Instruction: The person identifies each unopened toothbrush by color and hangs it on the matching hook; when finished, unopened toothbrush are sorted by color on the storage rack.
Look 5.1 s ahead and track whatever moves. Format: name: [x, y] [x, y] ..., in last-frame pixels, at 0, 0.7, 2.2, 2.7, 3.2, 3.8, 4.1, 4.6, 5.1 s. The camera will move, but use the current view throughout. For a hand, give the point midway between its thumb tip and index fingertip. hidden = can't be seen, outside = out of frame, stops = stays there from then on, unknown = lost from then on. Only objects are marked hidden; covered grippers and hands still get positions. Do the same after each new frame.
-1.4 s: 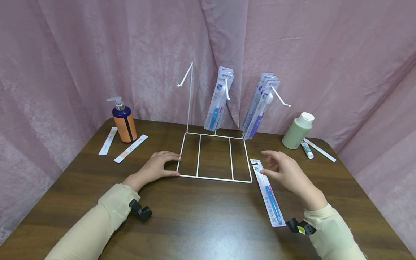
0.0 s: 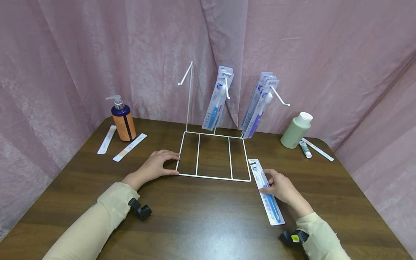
packaged blue toothbrush: [266, 191] [275, 184] [277, 130] [249, 128] [238, 129] [231, 128] [229, 124] [226, 116] [222, 111]
right hand: [259, 180] [271, 172] [278, 126] [251, 125] [240, 125] [232, 124] [230, 121] [227, 113] [224, 109]

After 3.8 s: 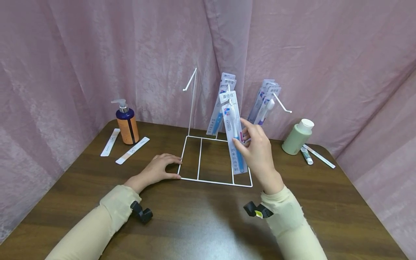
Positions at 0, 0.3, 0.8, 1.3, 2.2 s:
packaged blue toothbrush: [234, 133] [232, 129] [228, 121] [225, 116] [221, 113]
right hand: [234, 129] [233, 126] [230, 118] [227, 114] [226, 114]

